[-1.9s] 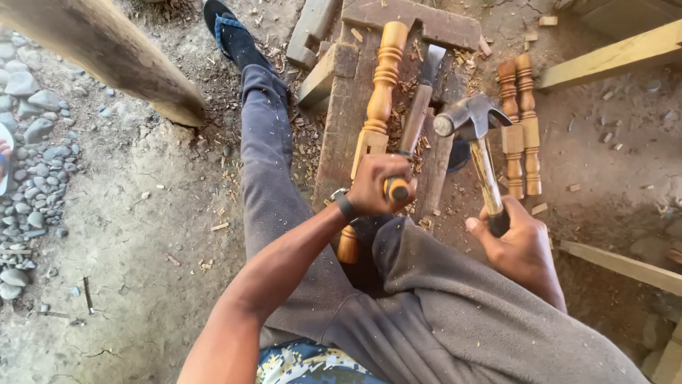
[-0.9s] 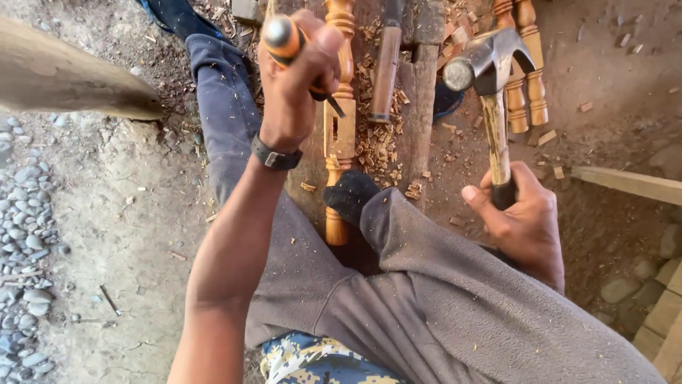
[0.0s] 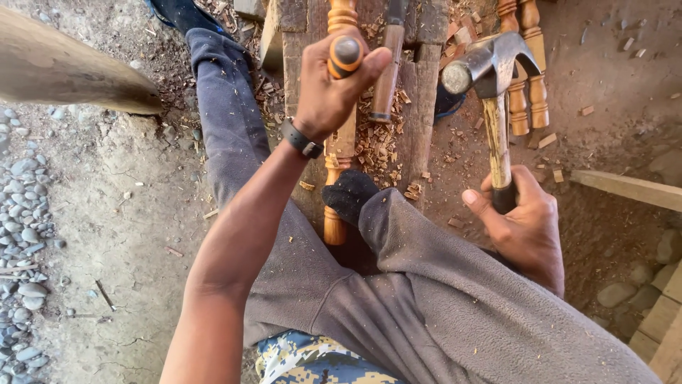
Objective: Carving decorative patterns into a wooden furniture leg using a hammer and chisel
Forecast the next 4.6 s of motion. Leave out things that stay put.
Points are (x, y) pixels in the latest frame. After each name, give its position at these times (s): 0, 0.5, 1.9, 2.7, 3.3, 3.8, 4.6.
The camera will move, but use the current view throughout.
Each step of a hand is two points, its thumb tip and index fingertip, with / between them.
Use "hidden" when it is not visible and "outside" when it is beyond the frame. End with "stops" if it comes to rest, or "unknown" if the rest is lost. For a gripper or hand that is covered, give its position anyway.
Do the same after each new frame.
claw hammer with wooden handle: (496, 130) (497, 129) (461, 121) (465, 123) (449, 122) outside (497, 118)
chisel with orange and black handle: (343, 64) (324, 73) (350, 112) (355, 111) (360, 101) (368, 94) (341, 25)
left hand: (384, 57)/(363, 71) (362, 71)/(351, 77) (384, 127)/(373, 121) (384, 126)/(379, 118) (388, 127)/(387, 121) (395, 110)/(387, 106) (358, 8)/(357, 20)
right hand: (470, 197)/(487, 197) (472, 196)/(487, 197) (490, 180)/(505, 158) (486, 178)/(500, 155) (498, 164)/(518, 166) outside (475, 187)/(492, 191)

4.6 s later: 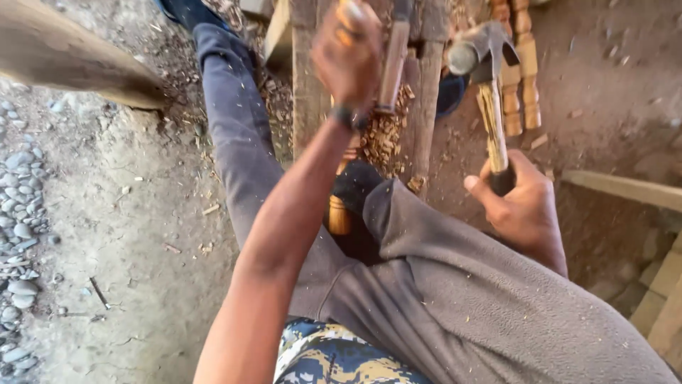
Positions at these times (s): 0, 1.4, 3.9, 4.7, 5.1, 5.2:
claw hammer with wooden handle: (491, 117) (509, 127) (470, 109) (499, 121) (534, 127) (531, 130)
chisel with orange and black handle: (347, 32) (328, 49) (367, 99) (360, 159) (375, 169) (374, 167)
left hand: (364, 16)/(362, 28) (347, 24)/(349, 40) (394, 116)/(384, 119) (389, 159)/(374, 164) (419, 195)/(406, 188) (419, 192)/(407, 185)
right hand: (471, 182)/(487, 185) (474, 187)/(492, 183) (468, 169)/(484, 155) (476, 174)/(490, 175) (496, 173)/(510, 170) (495, 174)/(509, 171)

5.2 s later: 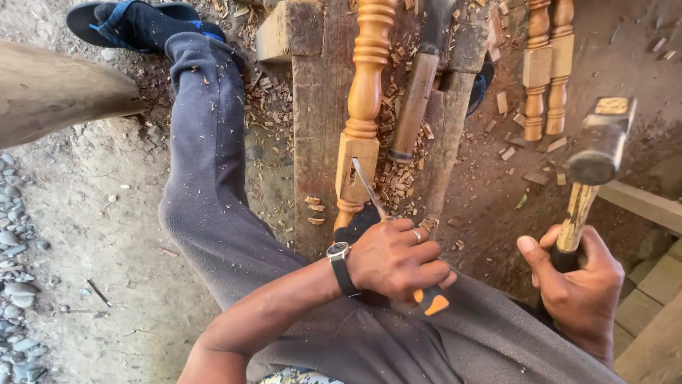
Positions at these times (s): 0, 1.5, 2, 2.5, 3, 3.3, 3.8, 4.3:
claw hammer with wooden handle: (580, 205) (595, 223) (572, 220) (550, 202) (534, 189) (550, 216) (566, 205) (597, 215)
chisel with orange and black handle: (392, 235) (431, 213) (426, 226) (431, 216) (425, 200) (416, 264) (454, 239) (407, 250)
left hand: (444, 276)/(431, 268) (473, 221)/(458, 210) (457, 236)/(435, 222) (457, 220)/(437, 214) (444, 226)/(447, 214) (445, 262)/(428, 250) (461, 278)/(457, 257) (461, 288)/(429, 290)
right hand: (527, 245)/(544, 246) (597, 237)/(611, 257) (604, 264)/(614, 259) (562, 247)/(576, 244) (522, 243)/(538, 234) (518, 247)/(533, 259) (509, 241)/(521, 252) (530, 247)/(546, 254)

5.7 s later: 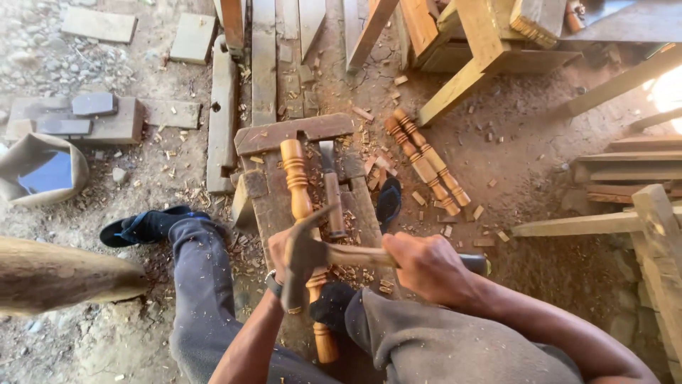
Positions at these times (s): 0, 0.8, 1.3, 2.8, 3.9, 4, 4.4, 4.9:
claw hammer with wooden handle: (357, 256) (456, 220) (451, 215) (429, 204) (364, 226) (363, 225) (365, 217) (361, 227)
chisel with orange and black handle: hidden (324, 231) (334, 227) (277, 201) hidden hidden hidden hidden
left hand: (320, 250)/(314, 241) (343, 225)/(335, 233) (352, 229)/(344, 232) (293, 192)/(295, 190) (325, 220)/(311, 224) (326, 222)/(311, 225) (334, 221)/(323, 226) (336, 224)/(325, 230)
right hand: (402, 256)/(391, 249) (444, 273)/(456, 254) (444, 264)/(464, 256) (408, 242)/(420, 243) (420, 212)/(419, 219) (411, 237)/(398, 226) (417, 228)/(404, 220) (405, 242)/(398, 229)

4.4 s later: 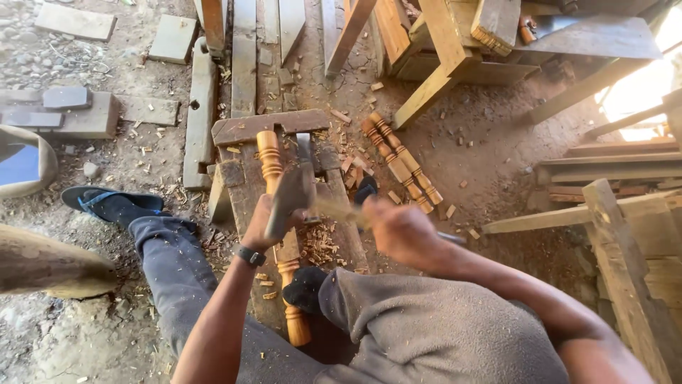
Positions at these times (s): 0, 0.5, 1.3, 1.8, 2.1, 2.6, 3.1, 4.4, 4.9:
claw hammer with wooden handle: (336, 209) (334, 221) (354, 209) (363, 201) (462, 164) (349, 196) (363, 189) (440, 150) (351, 196)
chisel with orange and black handle: hidden hidden (284, 250) (277, 186) (280, 198) (300, 219) (259, 183) (281, 203) (296, 242)
left hand: (308, 216)/(297, 222) (309, 219)/(299, 225) (299, 234)/(294, 246) (298, 177)/(293, 183) (302, 203)/(296, 206) (304, 199)/(298, 202) (238, 143)/(247, 154) (303, 208)/(295, 214) (310, 227)/(305, 228)
right hand: (385, 216)/(373, 211) (376, 233)/(369, 222) (368, 246)/(373, 238) (369, 244)/(380, 238) (419, 176)/(431, 170) (360, 230)/(369, 230) (368, 226)/(381, 228) (407, 159)/(415, 174) (361, 227)/(369, 225)

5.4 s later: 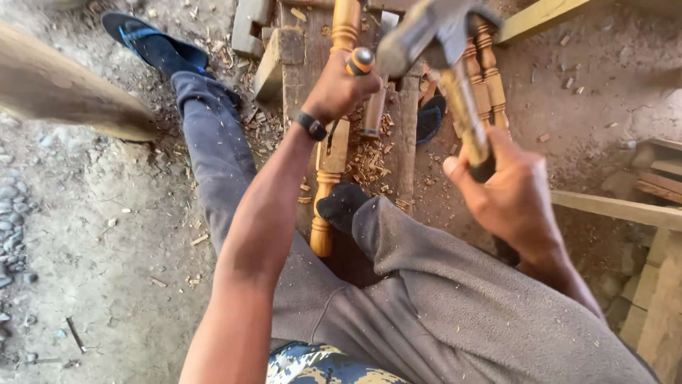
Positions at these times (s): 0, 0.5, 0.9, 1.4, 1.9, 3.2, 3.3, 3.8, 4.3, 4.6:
claw hammer with wooden handle: (460, 101) (405, 109) (442, 105) (462, 105) (454, 108) (407, 133) (404, 134) (425, 132) (442, 131) (450, 130)
chisel with orange and black handle: (352, 77) (348, 93) (341, 38) (312, 57) (314, 67) hidden hidden (338, 190) (309, 69) (339, 77)
left hand: (378, 84)/(375, 77) (372, 103)/(373, 84) (360, 25)/(355, 31) (307, 9)/(308, 29) (339, 62)/(324, 50) (372, 126)/(361, 129) (375, 126)/(361, 131) (364, 179)/(348, 188) (330, 13)/(317, 25) (370, 64)/(356, 75)
right hand: (455, 159)/(472, 166) (434, 157)/(448, 145) (435, 157)/(447, 160) (444, 160)/(459, 163) (441, 164)/(455, 168) (452, 162)/(449, 148) (443, 177)/(446, 163) (427, 178)/(437, 173) (436, 177)/(448, 180) (444, 175)/(455, 173)

